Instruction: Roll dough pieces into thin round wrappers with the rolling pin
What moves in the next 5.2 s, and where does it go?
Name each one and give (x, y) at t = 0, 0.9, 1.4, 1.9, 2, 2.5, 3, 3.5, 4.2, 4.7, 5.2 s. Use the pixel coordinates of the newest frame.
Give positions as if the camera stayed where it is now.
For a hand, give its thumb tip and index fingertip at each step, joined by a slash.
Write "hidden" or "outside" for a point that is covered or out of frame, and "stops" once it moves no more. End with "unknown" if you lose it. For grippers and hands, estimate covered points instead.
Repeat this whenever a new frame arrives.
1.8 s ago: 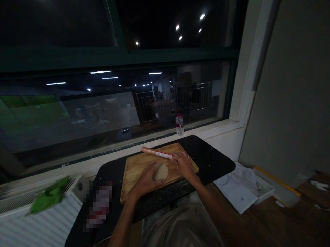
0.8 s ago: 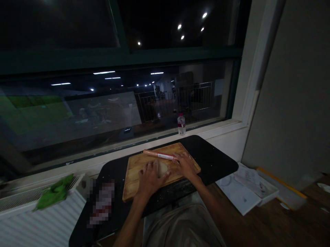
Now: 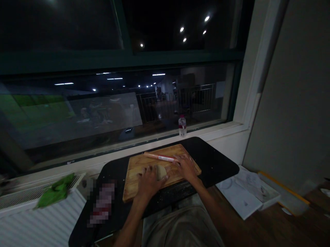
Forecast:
wooden rolling pin with red and white label: (163, 158) (164, 158) (163, 158) (164, 159) (163, 159) (164, 159) (163, 159) (162, 162) (157, 168) (156, 165) (156, 166)
left hand: (166, 175)/(156, 167) (165, 172)/(153, 165) (164, 172)/(153, 166) (161, 174)/(153, 163) (159, 175)/(150, 164) (145, 172)/(146, 163) (147, 172)/(145, 165) (140, 173)/(142, 164) unknown
right hand: (175, 162)/(172, 155) (175, 162)/(172, 156) (175, 162)/(172, 156) (175, 162)/(173, 156) (175, 162)/(173, 156) (175, 162)/(173, 156) (175, 162)/(172, 156) (174, 163)/(170, 157) (168, 157)/(167, 157) (167, 150)/(167, 149) (168, 154)/(165, 150)

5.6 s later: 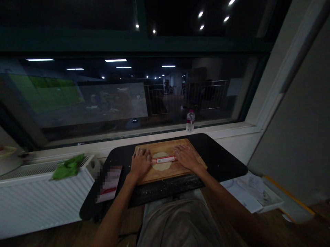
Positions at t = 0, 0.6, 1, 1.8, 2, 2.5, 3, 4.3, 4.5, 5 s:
wooden rolling pin with red and white label: (163, 160) (163, 163) (163, 165) (163, 168) (163, 162) (161, 156) (162, 157) (162, 161) (162, 160) (163, 155)
left hand: (148, 155)/(149, 151) (147, 160)/(148, 155) (147, 164)/(150, 158) (148, 168)/(149, 160) (149, 159)/(149, 152) (149, 149)/(149, 144) (150, 152)/(152, 148) stops
right hand: (175, 152)/(172, 148) (177, 157)/(174, 153) (179, 163)/(175, 156) (179, 165)/(174, 157) (176, 156)/(173, 152) unknown

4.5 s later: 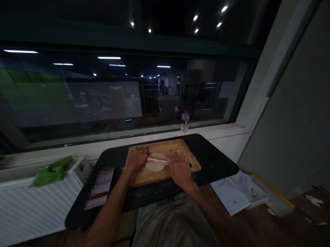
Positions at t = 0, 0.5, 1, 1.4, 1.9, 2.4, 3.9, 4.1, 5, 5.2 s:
left hand: (145, 154)/(148, 150) (146, 153)/(149, 149) (147, 154)/(149, 150) (146, 157)/(149, 153) (147, 157)/(148, 152) (144, 148)/(145, 145) (147, 163)/(146, 156) (146, 159)/(145, 154) (145, 154)/(147, 151) (144, 155)/(146, 152)
right hand: (169, 159)/(171, 152) (166, 146)/(166, 144) (168, 147)/(166, 145) (168, 147)/(166, 145) (168, 147)/(166, 146) (170, 147)/(169, 148) (174, 148)/(169, 145) (173, 147)/(170, 146) (173, 146)/(171, 148) (173, 146)/(171, 149)

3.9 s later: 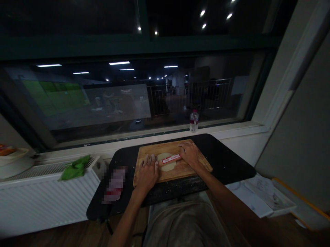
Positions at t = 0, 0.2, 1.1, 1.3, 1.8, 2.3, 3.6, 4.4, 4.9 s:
left hand: (157, 163)/(155, 156) (156, 160)/(154, 154) (155, 154)/(157, 152) (154, 156)/(156, 152) (156, 158)/(158, 155) (157, 161)/(158, 158) (156, 150)/(158, 147) (157, 150)/(158, 149) unknown
right hand: (183, 148)/(178, 145) (182, 148)/(179, 147) (182, 147)/(180, 148) (182, 147)/(181, 150) (181, 150)/(181, 150) (186, 157)/(183, 152) (178, 146)/(177, 144) (180, 152)/(180, 152) (181, 161)/(180, 153)

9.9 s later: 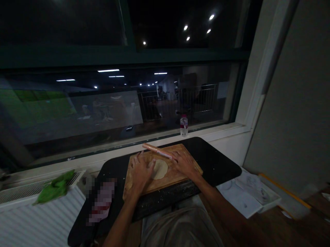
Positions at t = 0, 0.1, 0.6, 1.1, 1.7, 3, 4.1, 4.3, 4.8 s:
wooden rolling pin with red and white label: (161, 152) (164, 151) (162, 153) (160, 155) (160, 157) (159, 167) (159, 175) stops
left hand: (154, 159)/(143, 152) (161, 166)/(150, 155) (164, 176)/(157, 158) (162, 179)/(160, 161) (156, 177)/(159, 163) (146, 167)/(149, 162) (147, 173)/(149, 167) stops

